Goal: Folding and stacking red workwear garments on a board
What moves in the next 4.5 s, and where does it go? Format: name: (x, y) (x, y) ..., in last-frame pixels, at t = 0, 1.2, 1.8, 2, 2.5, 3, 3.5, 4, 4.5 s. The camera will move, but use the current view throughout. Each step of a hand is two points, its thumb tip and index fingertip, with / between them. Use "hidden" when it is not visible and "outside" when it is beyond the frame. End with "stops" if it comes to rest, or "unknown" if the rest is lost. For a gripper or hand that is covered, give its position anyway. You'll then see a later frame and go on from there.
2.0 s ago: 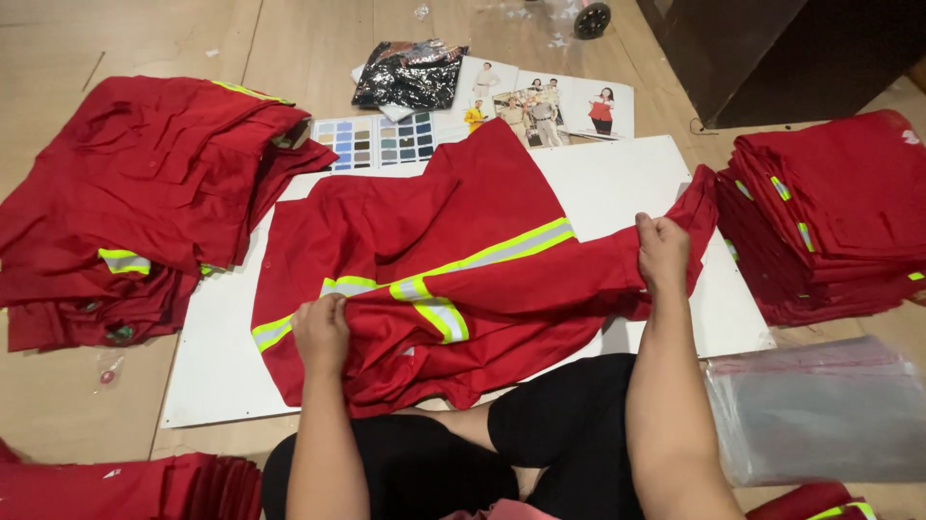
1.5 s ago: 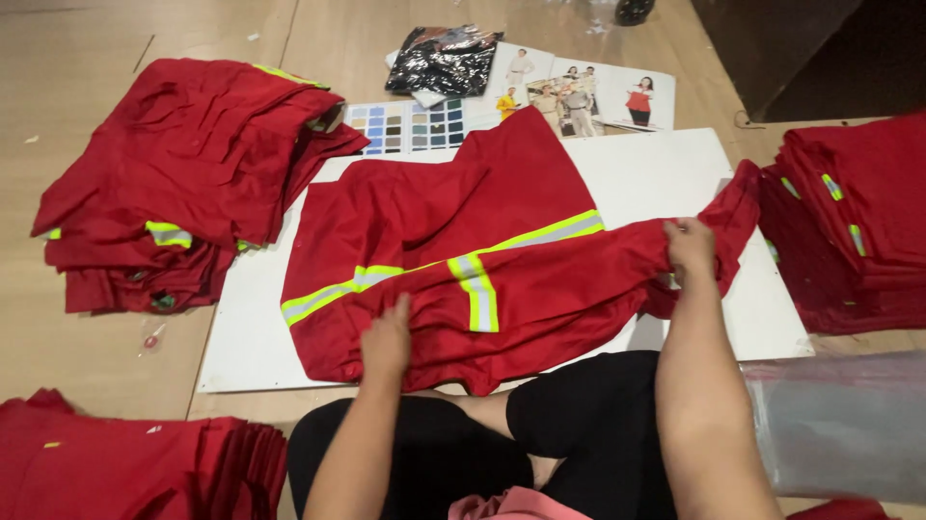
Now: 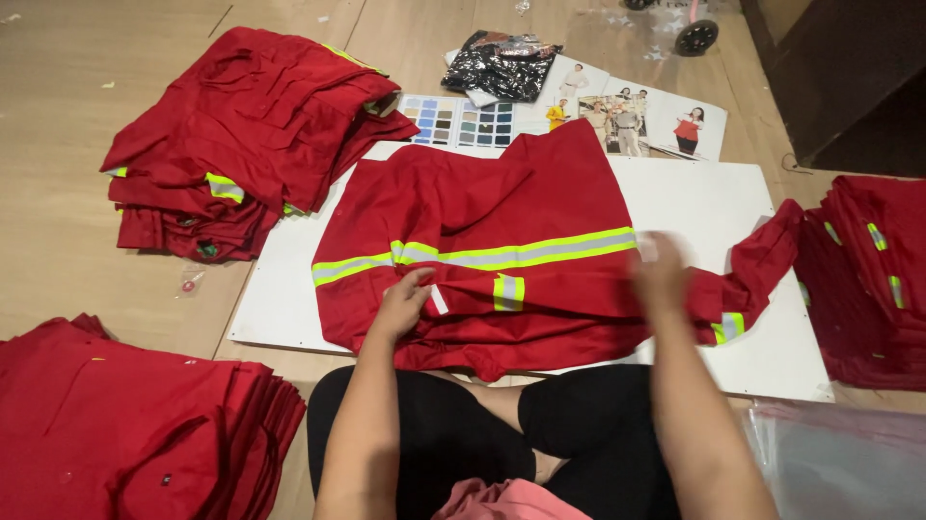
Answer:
red work shirt with reflective stripes: (492, 253) (488, 268) (492, 244) (491, 256) (498, 247) (509, 249) (510, 246) stops
left hand: (429, 290)/(434, 271) (450, 346)/(456, 348) (463, 346)/(455, 344) (449, 323)/(446, 323) (419, 268)/(414, 271) (374, 271)/(368, 272) (377, 276)/(365, 279) (365, 273)/(351, 297) (452, 262)/(441, 226)
right hand: (630, 252)/(640, 246) (475, 367)/(481, 374) (446, 267)/(455, 266) (471, 210)/(482, 217) (496, 181)/(505, 195) (613, 247)/(632, 264) (703, 266)/(708, 270) (633, 263)/(637, 281) (627, 277)/(619, 268)

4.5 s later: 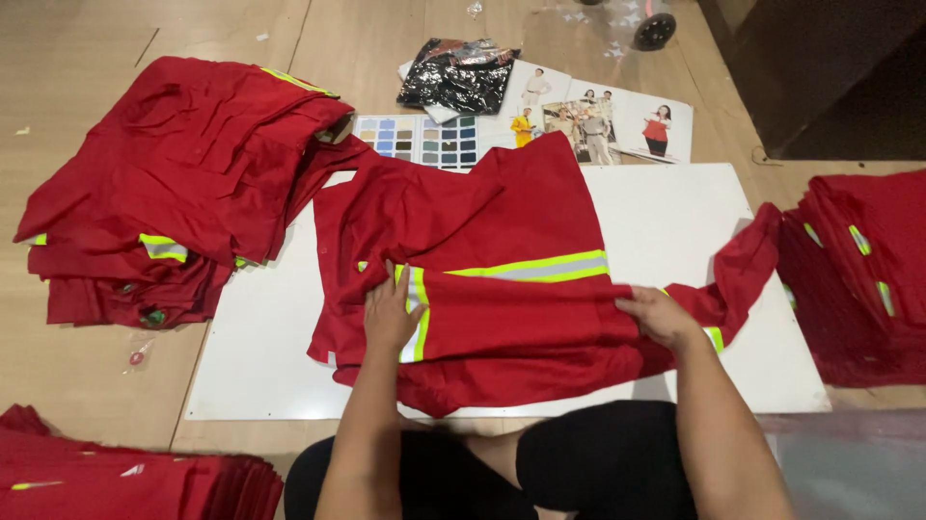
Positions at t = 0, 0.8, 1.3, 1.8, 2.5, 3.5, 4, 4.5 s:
red work shirt with reflective stripes: (485, 277) (482, 275) (483, 270) (491, 271) (486, 267) (504, 276) (524, 287) (524, 287)
left hand: (425, 306)/(409, 268) (459, 318)/(437, 281) (483, 333)/(462, 293) (476, 324)/(441, 281) (416, 285)/(392, 265) (395, 341)/(348, 322) (440, 344)/(430, 342) (411, 332)/(422, 333)
right hand: (610, 306)/(601, 296) (622, 272)/(629, 270) (529, 315)/(550, 283) (554, 308)/(581, 274) (557, 304)/(577, 269) (620, 272)/(617, 277) (612, 286)/(638, 265) (552, 316)/(537, 294)

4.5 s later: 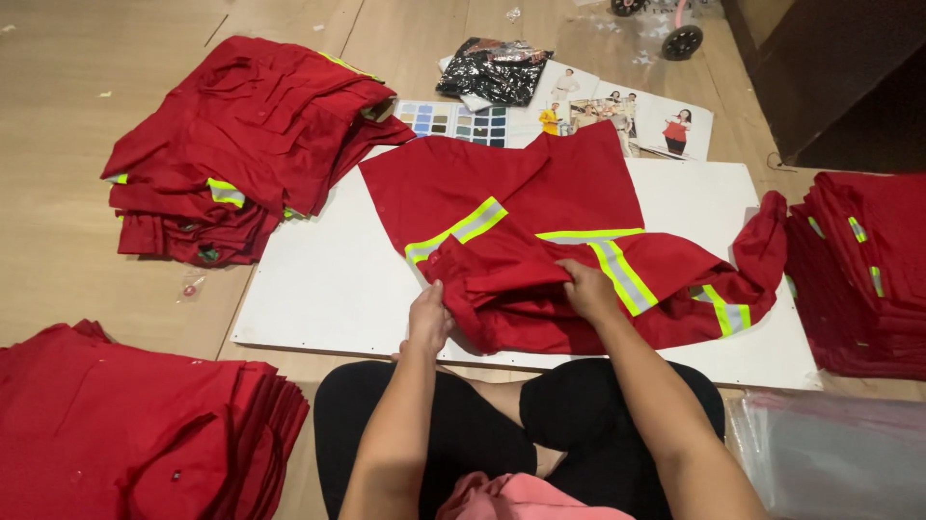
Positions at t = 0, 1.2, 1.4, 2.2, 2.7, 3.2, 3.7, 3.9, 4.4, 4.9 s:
red work shirt with reflective stripes: (543, 253) (560, 244) (560, 247) (611, 201) (522, 243) (492, 247) (494, 247) (498, 246) (501, 247) (489, 250)
left hand: (438, 282)/(446, 286) (529, 331)/(499, 336) (541, 332)/(515, 336) (549, 124)/(551, 123) (394, 232)/(396, 224) (378, 314)/(391, 282) (387, 319)/(399, 313) (372, 337)/(383, 310) (327, 271)/(330, 274) (326, 277)/(328, 273)
right hand: (566, 284)/(554, 263) (591, 285)/(594, 270) (581, 302)/(579, 291) (661, 253)/(676, 233) (489, 395)/(468, 370) (630, 284)/(629, 260) (618, 274)/(633, 262) (642, 264)/(654, 248) (678, 248)/(690, 230) (630, 337)/(626, 317)

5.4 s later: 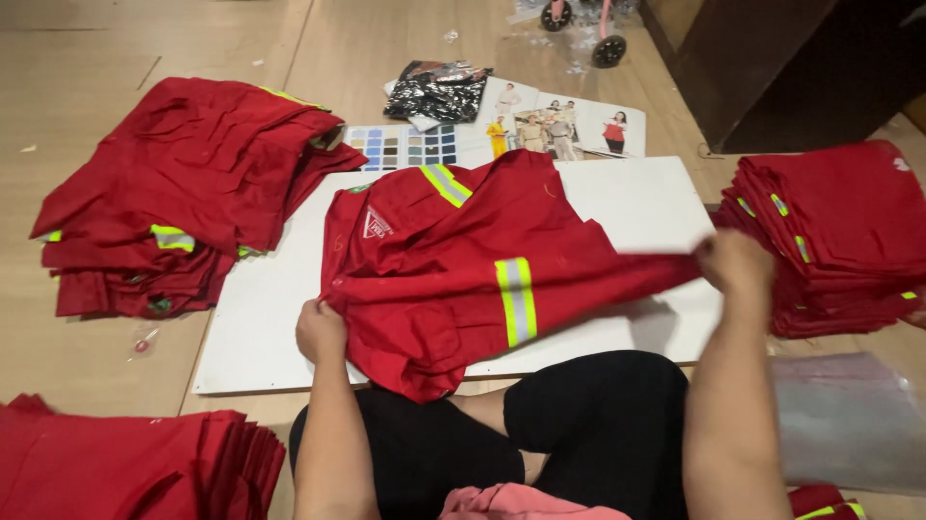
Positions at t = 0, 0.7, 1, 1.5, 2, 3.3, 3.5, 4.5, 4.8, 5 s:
red work shirt with reflective stripes: (470, 267) (459, 251) (464, 246) (506, 267) (510, 266) (515, 271) stops
left hand: (321, 305)/(321, 303) (450, 384)/(438, 335) (407, 336)/(423, 311) (403, 298)/(405, 292) (366, 305)/(367, 308) (374, 298)/(364, 308) (384, 295)/(393, 308) (396, 299)/(400, 295) stops
right hand: (691, 255)/(694, 249) (615, 268)/(621, 275) (653, 206)/(659, 214) (634, 247)/(645, 234) (415, 293)/(415, 274) (413, 271)/(404, 262) (398, 293)/(388, 285) (420, 314)/(415, 304) (408, 333)/(403, 334) (392, 333)/(395, 332)

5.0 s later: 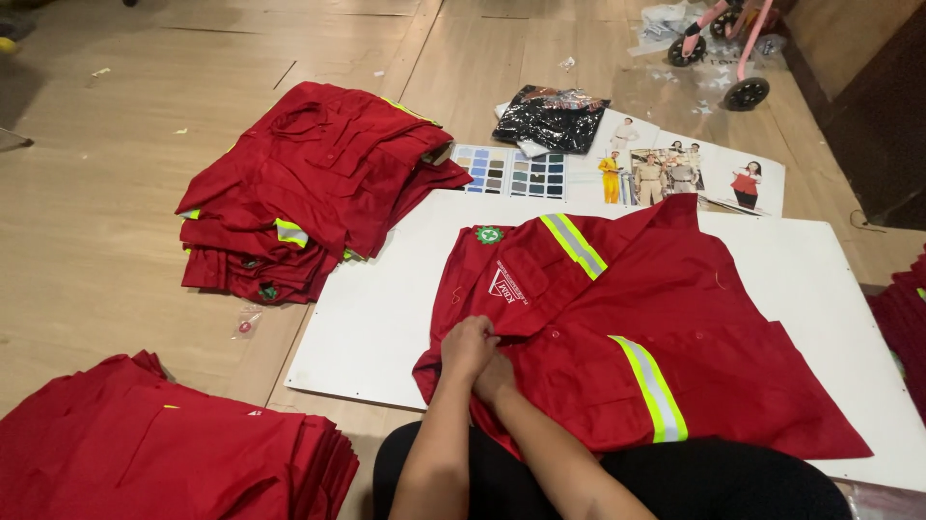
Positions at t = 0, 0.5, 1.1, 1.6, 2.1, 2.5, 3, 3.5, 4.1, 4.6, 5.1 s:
red work shirt with reflective stripes: (625, 329) (624, 331) (639, 339) stops
left hand: (492, 341)/(490, 334) (505, 342)/(498, 337) (566, 384)/(562, 378) (536, 341)/(530, 339) (530, 337)/(538, 330) (562, 367)/(557, 362) (553, 354)/(545, 364) (563, 370)/(561, 360) (564, 370)/(558, 368) (563, 378)/(559, 379) (551, 380)/(552, 378)
right hand: (471, 369)/(473, 367) (519, 380)/(527, 380) (571, 379)/(577, 379) (563, 383)/(563, 375) (568, 356)/(566, 333) (568, 356)/(562, 346) (561, 369)/(558, 361) (565, 373)/(562, 368) (550, 384)/(556, 390) (544, 395)/(537, 390) (551, 383)/(546, 363)

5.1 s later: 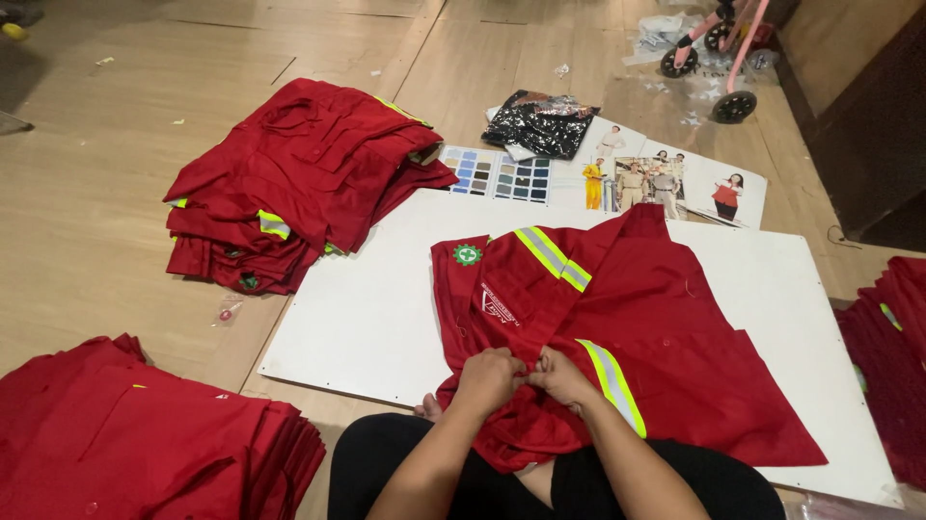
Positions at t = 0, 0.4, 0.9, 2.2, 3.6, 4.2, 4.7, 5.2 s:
left hand: (518, 377)/(520, 375) (514, 370)/(508, 373) (519, 376)/(516, 370) (523, 352)/(523, 354) (508, 355)/(510, 355) stops
right hand: (520, 380)/(517, 360) (523, 378)/(516, 352) (525, 374)/(524, 356) (528, 362)/(517, 343) (519, 353)/(522, 352) (516, 356)/(519, 355) stops

